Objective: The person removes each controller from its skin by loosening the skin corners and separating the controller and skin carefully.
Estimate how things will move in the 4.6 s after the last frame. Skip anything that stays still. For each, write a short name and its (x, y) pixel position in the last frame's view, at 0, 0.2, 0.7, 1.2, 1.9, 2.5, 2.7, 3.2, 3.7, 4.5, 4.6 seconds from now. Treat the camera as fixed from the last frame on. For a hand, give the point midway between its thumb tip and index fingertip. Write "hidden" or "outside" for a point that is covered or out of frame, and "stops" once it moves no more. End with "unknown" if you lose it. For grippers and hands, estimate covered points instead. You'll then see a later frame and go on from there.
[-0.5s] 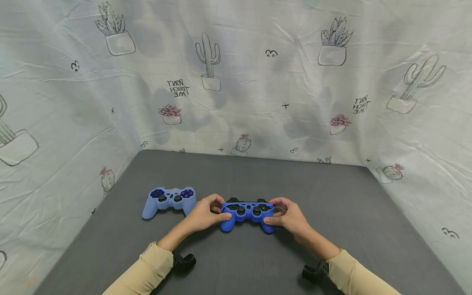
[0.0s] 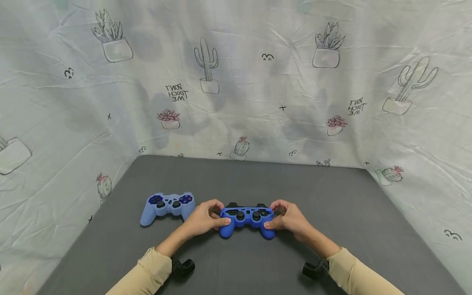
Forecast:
left hand: (224, 219) (226, 218) (226, 218) (227, 216) (225, 217) (225, 219) (225, 217) (225, 220) (226, 215) (239, 215) (239, 214)
right hand: (264, 220) (267, 220) (266, 220) (266, 220) (265, 221) (268, 226) (266, 222) (265, 222) (260, 218) (255, 213) (254, 212)

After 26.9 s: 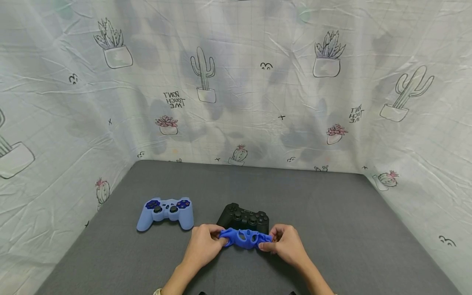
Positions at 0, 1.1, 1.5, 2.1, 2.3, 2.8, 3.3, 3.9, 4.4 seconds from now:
left hand: (225, 240) (223, 238) (223, 239) (226, 237) (227, 237) (232, 237) (236, 239) (234, 234) (228, 226)
right hand: (262, 246) (262, 247) (262, 247) (262, 247) (262, 246) (263, 243) (267, 237) (270, 238) (271, 234)

